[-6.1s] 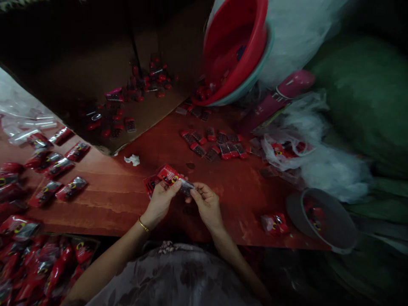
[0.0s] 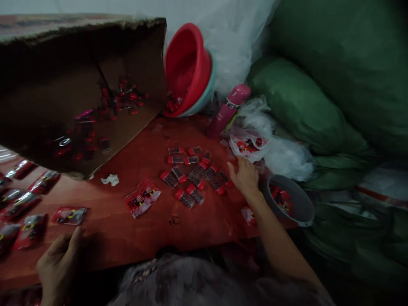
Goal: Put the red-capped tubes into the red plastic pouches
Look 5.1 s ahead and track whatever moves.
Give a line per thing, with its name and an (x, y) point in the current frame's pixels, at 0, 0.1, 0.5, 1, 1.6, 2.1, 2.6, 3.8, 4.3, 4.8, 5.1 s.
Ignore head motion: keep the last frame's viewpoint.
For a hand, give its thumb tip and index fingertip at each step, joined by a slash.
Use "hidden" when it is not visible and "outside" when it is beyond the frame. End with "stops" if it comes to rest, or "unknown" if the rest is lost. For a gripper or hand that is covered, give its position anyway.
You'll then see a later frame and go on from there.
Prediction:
red plastic pouch: hidden hidden hidden hidden hidden (151, 192) (156, 186) (152, 192) (154, 194) (159, 198) (158, 194)
red-capped tube: hidden hidden hidden hidden hidden hidden (182, 188) (185, 189) (184, 201) (178, 209) (177, 204)
pile of red-capped tubes: (194, 174) (192, 175) (187, 174) (189, 167) stops
left hand: (83, 229)/(83, 235) (83, 229)/(84, 235) (116, 221)/(112, 216) (145, 204)/(142, 200) (150, 196)/(151, 190) (146, 195)/(149, 192) (148, 197)/(148, 189) (152, 192)/(152, 192) (154, 189)/(155, 193) (160, 193)/(162, 197) (166, 198)/(165, 197)
right hand: (229, 165)/(236, 158) (216, 174)/(223, 165) (195, 174)/(201, 161) (163, 190)/(160, 179) (156, 197)/(152, 189) (163, 193)/(162, 185) (163, 189)/(160, 198) (186, 194)/(187, 188) (183, 205)/(182, 199) (176, 211)/(175, 209) (176, 206)/(175, 205)

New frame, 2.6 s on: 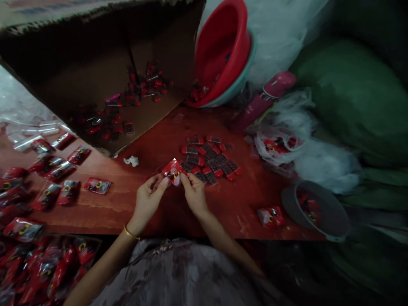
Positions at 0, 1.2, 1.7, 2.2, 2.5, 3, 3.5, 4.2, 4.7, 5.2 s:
red plastic pouch: (173, 172) (170, 176) (172, 178) (177, 182) (176, 179) (175, 177) (172, 181) (81, 179) stops
red-capped tube: (200, 177) (200, 179) (200, 190) (194, 196) (193, 190) (189, 188) hidden hidden hidden hidden
left hand: (167, 180)/(166, 173) (172, 175)/(171, 176) (174, 173)/(173, 178) (179, 177)/(179, 182) (185, 183)/(183, 182) (185, 183)/(184, 187) (181, 188)/(181, 195) unknown
right hand: (181, 174)/(177, 183) (201, 184)/(203, 179) (198, 193)/(198, 188) (192, 197)/(190, 195) (192, 193)/(191, 191) (185, 189)/(185, 188) (176, 193)/(186, 195) (205, 180)/(208, 172) stops

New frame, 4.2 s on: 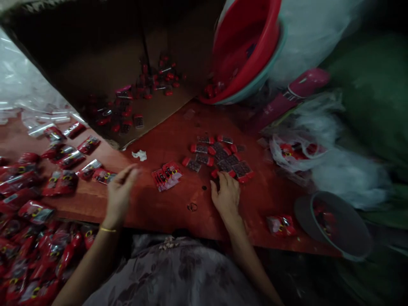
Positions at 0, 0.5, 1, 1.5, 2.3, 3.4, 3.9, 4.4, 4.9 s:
red plastic pouch: hidden hidden hidden (175, 175) (175, 173) (186, 173) (184, 172) (188, 176) (190, 171)
red-capped tube: (215, 175) (215, 175) (215, 175) (215, 175) (215, 175) (215, 175) (220, 181) (208, 193) (206, 186)
right hand: (213, 181)/(217, 173) (211, 181)/(215, 172) (212, 181)/(215, 172) (211, 181)/(215, 172) (212, 181)/(217, 172) (193, 179)/(189, 185) (216, 182)/(220, 182) (205, 194)/(206, 193) (204, 187)/(203, 188)

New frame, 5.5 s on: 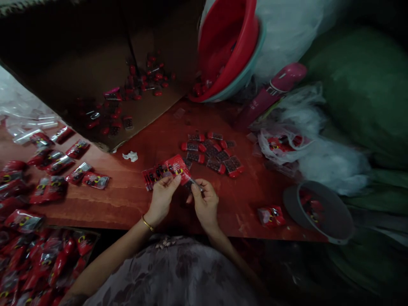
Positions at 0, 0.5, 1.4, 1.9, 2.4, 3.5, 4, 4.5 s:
red plastic pouch: (178, 169) (178, 172) (174, 171) (173, 169) (172, 174) (73, 181) stops
red-capped tube: (192, 181) (187, 183) (185, 179) (184, 180) (183, 181) hidden hidden hidden
red-capped tube: (184, 163) (184, 163) (184, 163) (184, 163) (184, 163) (195, 169) (196, 169) (199, 170)
left hand: (183, 178)/(182, 178) (185, 180)/(186, 184) (186, 177)/(184, 180) (180, 177)/(183, 181) (178, 178)/(181, 181) (139, 157)/(136, 152) (167, 171)/(168, 166) (166, 169)/(168, 163)
right hand: (193, 184)/(193, 184) (194, 183)/(192, 185) (186, 183)/(185, 184) (185, 186)/(185, 184) (181, 185)/(184, 185) (200, 180)/(199, 171) (200, 179)/(199, 170) (184, 176)/(182, 169)

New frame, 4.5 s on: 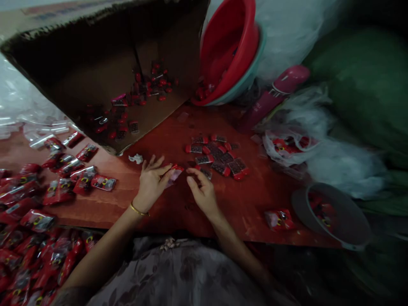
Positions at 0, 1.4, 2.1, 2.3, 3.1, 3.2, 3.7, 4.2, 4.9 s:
red plastic pouch: (174, 173) (175, 173) (180, 175) (178, 172) (179, 178) (175, 178) (130, 191) (72, 209) (72, 209)
red-capped tube: (203, 173) (201, 188) (197, 186) (192, 184) hidden hidden hidden hidden hidden
left hand: (171, 172)/(173, 165) (175, 170)/(173, 174) (186, 180)/(185, 179) (184, 177)/(184, 179) (185, 182)/(186, 194) (183, 183)/(185, 195) (111, 169)/(121, 167) (148, 159)/(145, 154) (170, 176)/(171, 171)
right hand: (189, 178)/(186, 172) (204, 190)/(204, 186) (197, 188)/(197, 184) (193, 187)/(193, 183) (185, 186)/(191, 189) (181, 185)/(189, 189) (216, 179)/(210, 173) (208, 183)/(207, 176) (198, 181)/(197, 175)

